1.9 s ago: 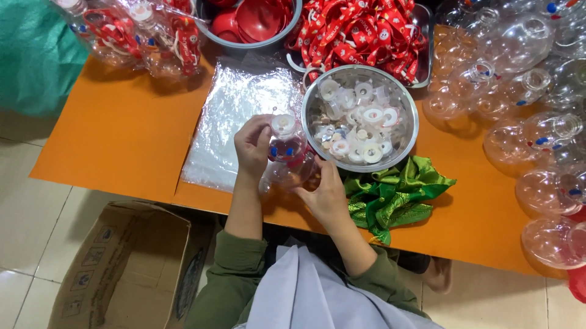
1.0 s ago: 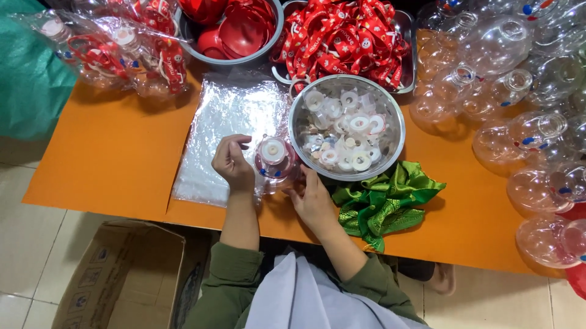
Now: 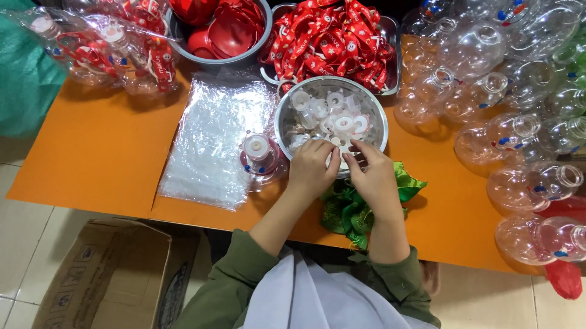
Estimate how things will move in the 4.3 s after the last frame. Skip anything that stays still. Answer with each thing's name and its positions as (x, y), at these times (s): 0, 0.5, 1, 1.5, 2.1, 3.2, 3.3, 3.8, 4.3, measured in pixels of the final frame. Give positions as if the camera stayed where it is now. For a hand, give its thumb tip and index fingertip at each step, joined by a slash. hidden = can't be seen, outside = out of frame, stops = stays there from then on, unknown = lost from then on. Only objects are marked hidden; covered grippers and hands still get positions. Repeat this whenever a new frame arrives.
red patterned lanyard with white ring: hidden hidden hidden hidden (332, 134) (337, 166) (328, 163) (318, 172) (324, 174)
left hand: (336, 150)/(335, 151) (348, 103)/(346, 99) (342, 83)/(335, 75) (340, 87)/(332, 73) (318, 141)/(326, 123) (319, 195)/(318, 159) (312, 170)/(313, 143) (294, 182)/(300, 169) (304, 176)/(320, 167)
right hand: (345, 153)/(350, 140) (362, 120)/(356, 111) (338, 68)/(335, 70) (342, 70)/(341, 65) (346, 185)/(336, 178) (340, 162)/(336, 155) (328, 176)/(327, 173) (351, 157)/(335, 141) (329, 171)/(349, 138)

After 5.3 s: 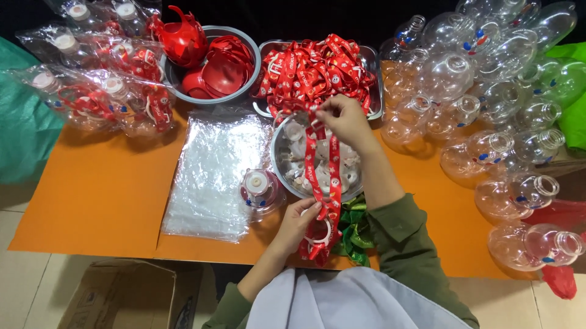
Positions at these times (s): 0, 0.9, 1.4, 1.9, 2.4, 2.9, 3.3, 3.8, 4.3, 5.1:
red patterned lanyard with white ring: (323, 196) (324, 200) (337, 202) (328, 225) (318, 218) (294, 227) (313, 222) (315, 221) (324, 211) (332, 225)
left hand: (321, 203)/(328, 198) (320, 207)/(331, 205) (311, 211)/(321, 198) (293, 202)/(310, 184) (290, 204)/(290, 179) (278, 185)/(283, 168) (303, 202)/(303, 181) (312, 202)/(308, 178) (344, 222)/(311, 188) (316, 204)/(322, 199)
right hand: (317, 123)/(317, 117) (334, 185)/(304, 178) (362, 164)/(355, 153) (336, 273)/(313, 245) (330, 210)/(323, 188) (310, 241)/(301, 224) (312, 219)/(313, 202) (334, 196)/(327, 190) (341, 182)/(339, 182) (365, 198)/(356, 205)

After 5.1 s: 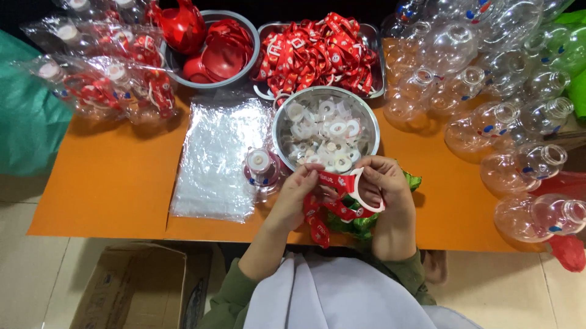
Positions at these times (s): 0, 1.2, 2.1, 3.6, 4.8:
red patterned lanyard with white ring: (331, 194) (333, 185) (330, 172) (332, 168) (328, 179)
left hand: (316, 174)/(322, 170) (337, 209)/(338, 189) (326, 213)/(337, 185) (318, 202)/(299, 190) (276, 124)/(282, 119)
right hand: (364, 165)/(355, 172) (355, 140)/(348, 135) (357, 109)/(352, 104) (361, 96)/(353, 92) (344, 174)/(335, 145)

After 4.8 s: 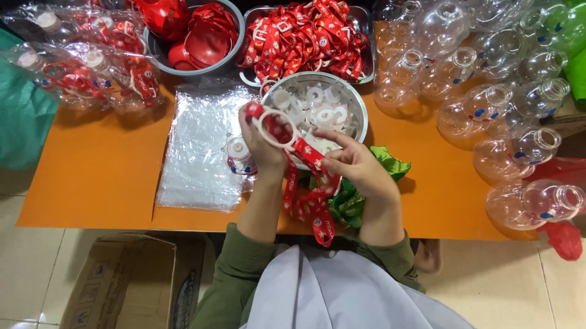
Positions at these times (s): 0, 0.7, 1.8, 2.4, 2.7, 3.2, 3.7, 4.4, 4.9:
red patterned lanyard with white ring: (306, 169) (314, 168) (307, 161) (315, 159) (302, 172) (300, 170) (307, 159) (301, 161) (297, 166)
left hand: (252, 113)/(258, 108) (282, 166)/(284, 155) (296, 194)/(293, 180) (315, 174)/(315, 170) (296, 151)/(303, 147) (308, 122)/(311, 125) (295, 123)/(293, 116) (265, 109)/(294, 97) (257, 115)/(300, 99)
right hand: (321, 163)/(314, 134) (330, 124)/(315, 119) (302, 89)/(300, 97) (322, 91)/(320, 93) (311, 152)/(294, 116) (297, 149)/(297, 133) (307, 145)/(309, 141) (292, 182)/(294, 160) (311, 173)/(313, 146)

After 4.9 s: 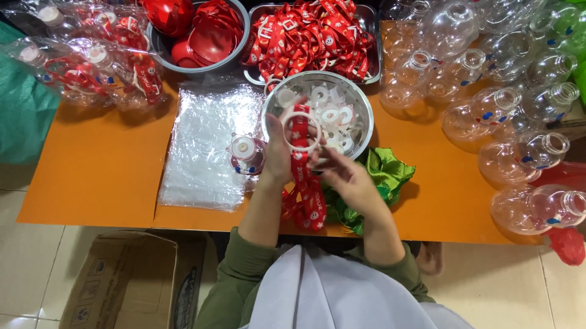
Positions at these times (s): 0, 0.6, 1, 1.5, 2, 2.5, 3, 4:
red patterned lanyard with white ring: (302, 167) (312, 171) (312, 161) (310, 179) (310, 181) (313, 186) (327, 160) (324, 146)
left hand: (263, 115)/(307, 99) (323, 152)/(328, 141) (319, 155)/(325, 150) (307, 145)/(318, 139) (301, 140)/(318, 132) (311, 159)/(307, 135) (318, 184)/(323, 189) (317, 203)/(312, 201)
right hand: (316, 175)/(319, 147) (310, 113)/(313, 108) (314, 96)/(318, 91) (314, 144)/(315, 135) (313, 177)/(304, 172) (311, 155)/(315, 143) (332, 98)/(340, 92) (327, 101)/(334, 93)

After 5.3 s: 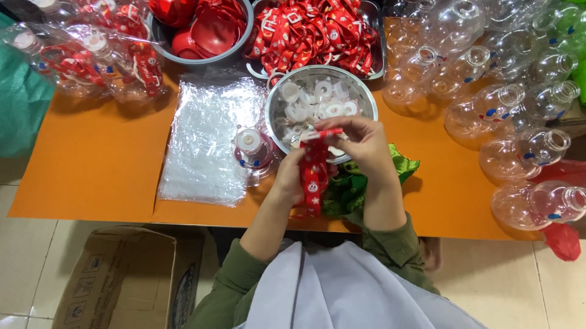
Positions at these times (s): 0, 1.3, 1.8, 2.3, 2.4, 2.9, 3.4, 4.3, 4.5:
red patterned lanyard with white ring: (315, 170) (314, 170) (318, 176) (316, 180) stops
left hand: (313, 148)/(322, 147) (311, 145)/(322, 130) (304, 144)/(329, 134) (307, 146)/(329, 136) (309, 148)/(331, 139) (312, 150)/(331, 146) (316, 151)/(332, 144) (310, 152)/(330, 138) (301, 145)/(323, 131)
right hand: (318, 140)/(324, 129) (331, 156)/(334, 145) (336, 152)/(342, 147) (330, 157)/(331, 152) (332, 158)/(334, 152) (329, 164)/(336, 159) (335, 159)/(337, 154) (337, 155)/(330, 152) (328, 164)/(324, 158)

